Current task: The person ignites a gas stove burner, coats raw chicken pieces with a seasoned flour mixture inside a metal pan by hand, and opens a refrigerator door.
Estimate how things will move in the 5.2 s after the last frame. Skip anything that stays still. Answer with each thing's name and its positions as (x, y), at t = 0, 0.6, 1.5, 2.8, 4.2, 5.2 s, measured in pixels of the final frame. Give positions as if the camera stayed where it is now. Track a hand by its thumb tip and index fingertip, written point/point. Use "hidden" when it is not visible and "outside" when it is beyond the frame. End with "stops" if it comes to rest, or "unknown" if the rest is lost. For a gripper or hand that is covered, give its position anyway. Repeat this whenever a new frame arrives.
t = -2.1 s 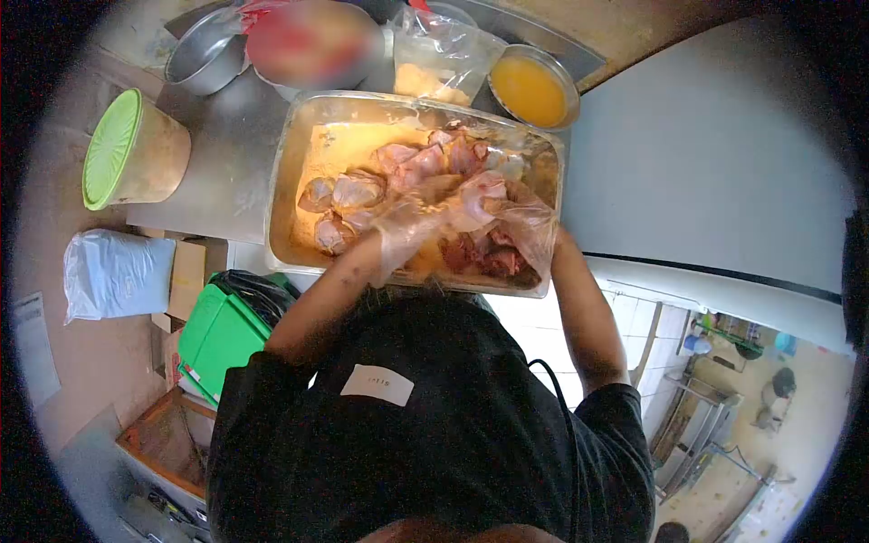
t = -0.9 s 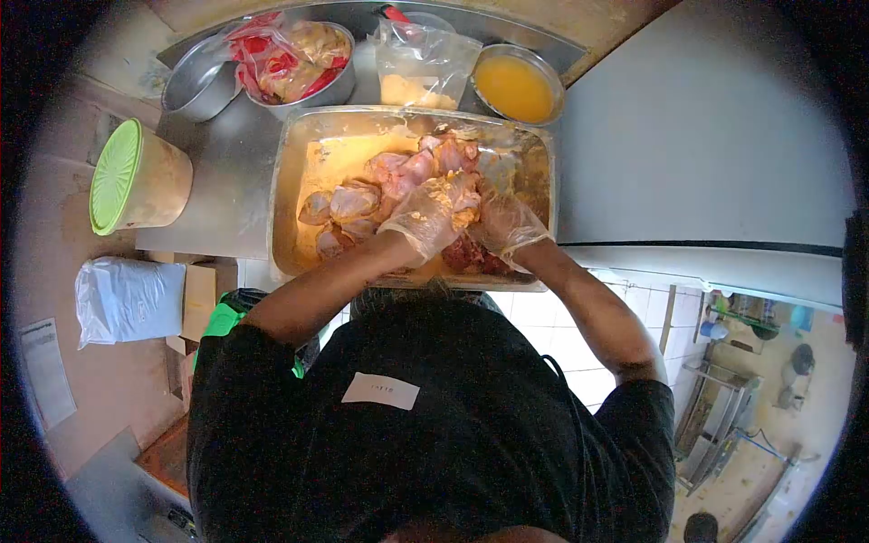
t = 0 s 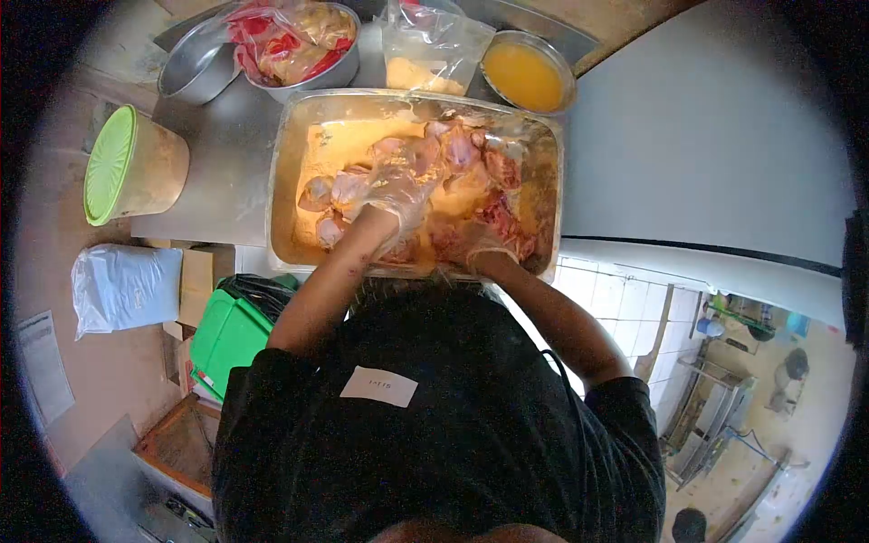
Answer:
raw chicken piece: (448, 236) (460, 217) (470, 196) (466, 207) hidden hidden
raw chicken piece: hidden hidden hidden hidden (478, 191) (477, 217)
left hand: (443, 181)/(427, 153) (469, 227)/(476, 205) (488, 213)/(489, 184) (455, 242)/(449, 240) (474, 192)/(480, 186) (462, 239)/(462, 228)
right hand: (439, 247)/(455, 234) (457, 238)/(457, 216) (481, 218)/(484, 207) (481, 230)/(486, 226) (494, 178)/(481, 167) (477, 235)/(475, 219)

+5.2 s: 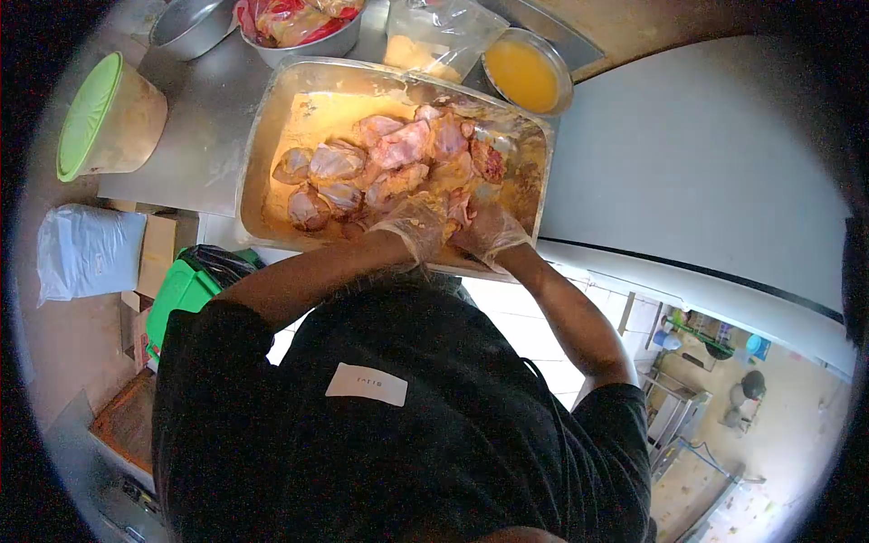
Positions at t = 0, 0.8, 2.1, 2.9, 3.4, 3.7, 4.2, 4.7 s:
raw chicken piece: (458, 208) (410, 147) hidden hidden hidden hidden hidden hidden
raw chicken piece: hidden (456, 218) (449, 183) (395, 181) hidden hidden hidden hidden
raw chicken piece: hidden hidden hidden (477, 246) (452, 191) (455, 191) (452, 226) (470, 217)
left hand: (441, 229)/(441, 217) (438, 158)/(432, 136) (443, 187)/(442, 167) (410, 190)/(404, 170) (454, 214)/(452, 170) (457, 204)/(447, 196) (451, 235)/(446, 223) (473, 217)/(467, 200)
right hand: (456, 226)/(456, 209) (452, 224)/(460, 188) (457, 197)/(454, 181) (462, 245)/(466, 223) (481, 194)/(461, 169) (459, 218)/(476, 161) (452, 248)/(457, 219) (459, 240)/(472, 210)

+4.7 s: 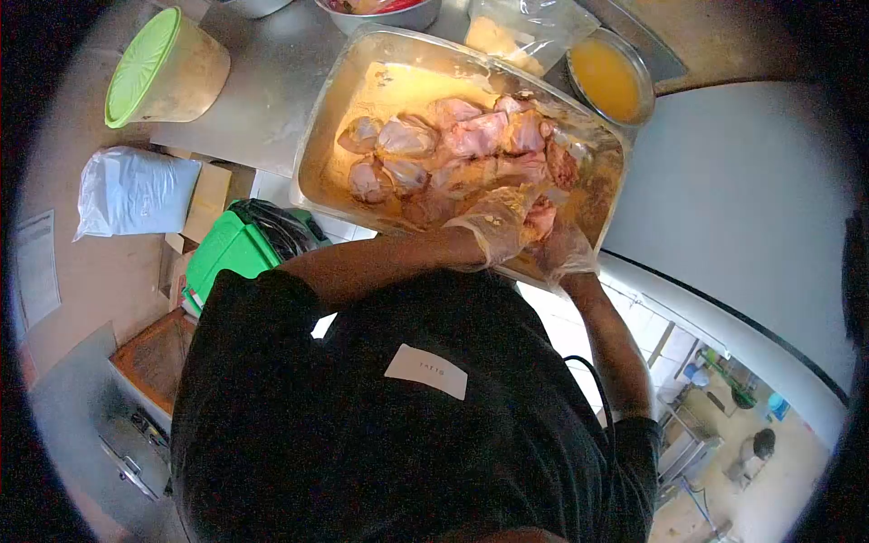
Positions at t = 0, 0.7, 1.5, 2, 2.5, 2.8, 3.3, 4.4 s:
raw chicken piece: (538, 219) (533, 212) (524, 229) (523, 212) (532, 208) (525, 221) (541, 247) (541, 247)
left hand: (542, 222)/(538, 201) (543, 205)/(546, 180) (535, 270)/(564, 206) (534, 244)/(553, 195) (560, 247)/(557, 194) (558, 213)/(559, 196) (363, 122)/(359, 107) (415, 70)/(412, 82)
right hand: (523, 240)/(541, 212) (559, 227)/(565, 206) (546, 281)/(560, 220) (537, 262)/(548, 211) (554, 251)/(561, 212) (561, 240)/(558, 204) (595, 207)/(589, 199) (553, 149)/(550, 145)

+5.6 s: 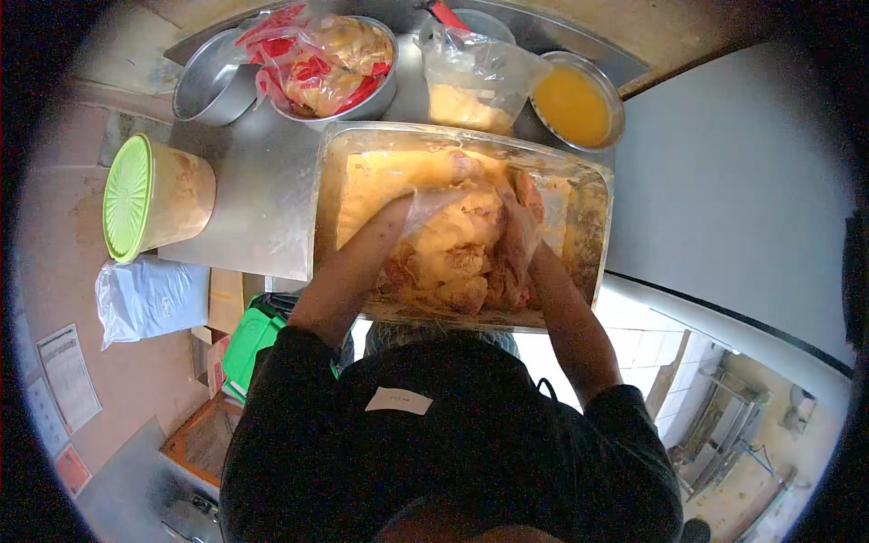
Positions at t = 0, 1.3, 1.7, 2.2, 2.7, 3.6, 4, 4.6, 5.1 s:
pile of chicken pieces: (459, 238) (447, 250) (457, 232) (460, 234) (462, 221) (449, 217) (465, 226) (456, 236) (451, 230)
left hand: (462, 191)/(463, 194) (345, 203)/(378, 195) (426, 192)/(431, 193) (446, 217)/(453, 219) (379, 193)/(367, 186) (383, 183)/(368, 164) (466, 166)/(469, 171) (413, 198)/(414, 202) (385, 178)/(391, 180)
right hand: (502, 197)/(488, 197) (513, 227)/(516, 223) (515, 213)/(504, 203) (496, 237)/(489, 244) (555, 202)/(559, 189) (543, 188)/(545, 178) (515, 182)/(490, 190) (511, 227)/(507, 209) (557, 208)/(555, 201)

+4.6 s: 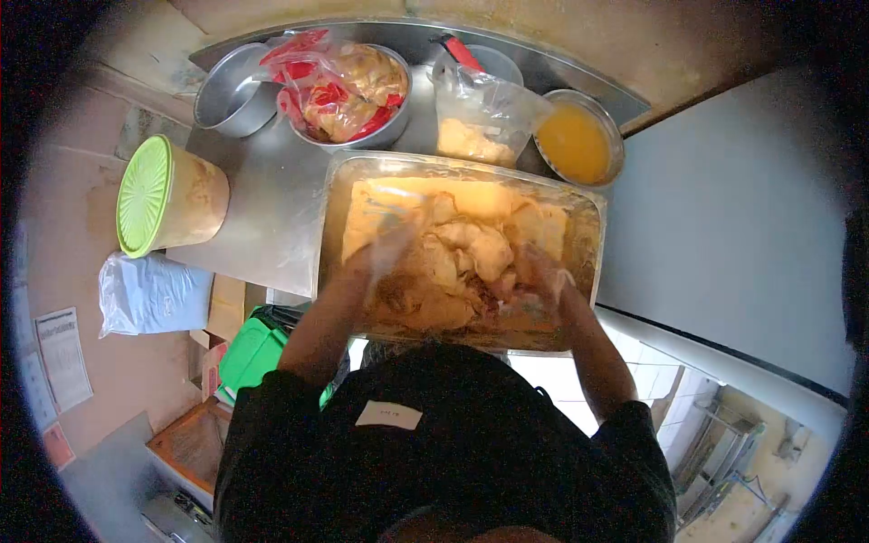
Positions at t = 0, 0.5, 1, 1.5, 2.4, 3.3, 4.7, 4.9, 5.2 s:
left hand: (417, 226)/(418, 230) (392, 205)/(397, 208) (456, 209)/(451, 197) (424, 236)/(426, 240) (435, 219)/(440, 223) (381, 191)/(376, 200) (399, 222)/(409, 227) (339, 225)/(364, 220) (423, 268)/(430, 264)
right hand: (507, 259)/(505, 241) (553, 242)/(551, 236) (507, 201)/(501, 205) (510, 257)/(477, 260) (491, 257)/(484, 252) (534, 216)/(534, 215) (513, 269)/(506, 255) (525, 281)/(516, 269) (474, 292)/(463, 286)

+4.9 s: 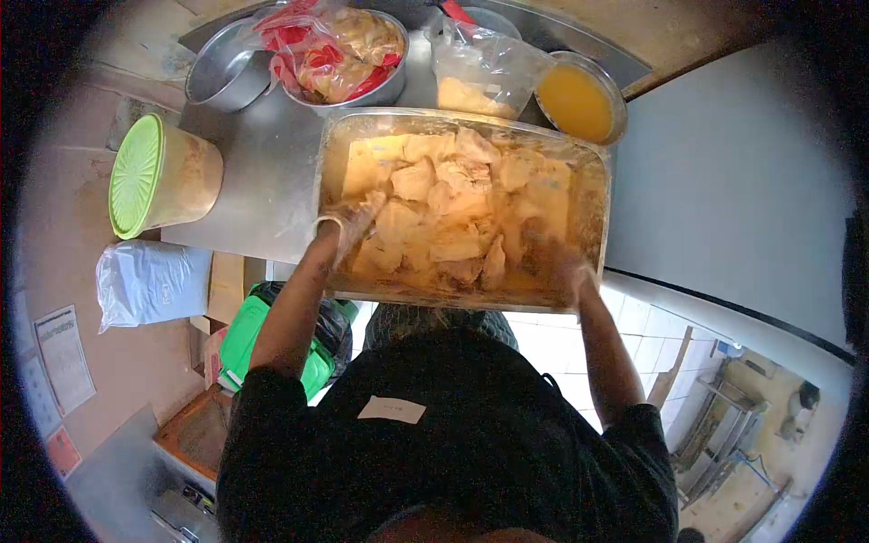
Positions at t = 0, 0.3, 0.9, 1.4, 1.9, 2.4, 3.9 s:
pile of chicken pieces: (448, 214) (450, 213) (456, 211) stops
left hand: (337, 189)/(363, 183) (425, 227)/(433, 224) (409, 214)/(408, 214) (397, 183)/(394, 175) (439, 156)/(444, 169) (425, 135)/(423, 146) (420, 155)/(421, 155)
right hand: (533, 237)/(522, 227) (480, 249)/(468, 245) (520, 208)/(521, 201) (554, 189)/(549, 183) (488, 151)/(470, 158) (493, 142)/(486, 143) (533, 160)/(533, 154)

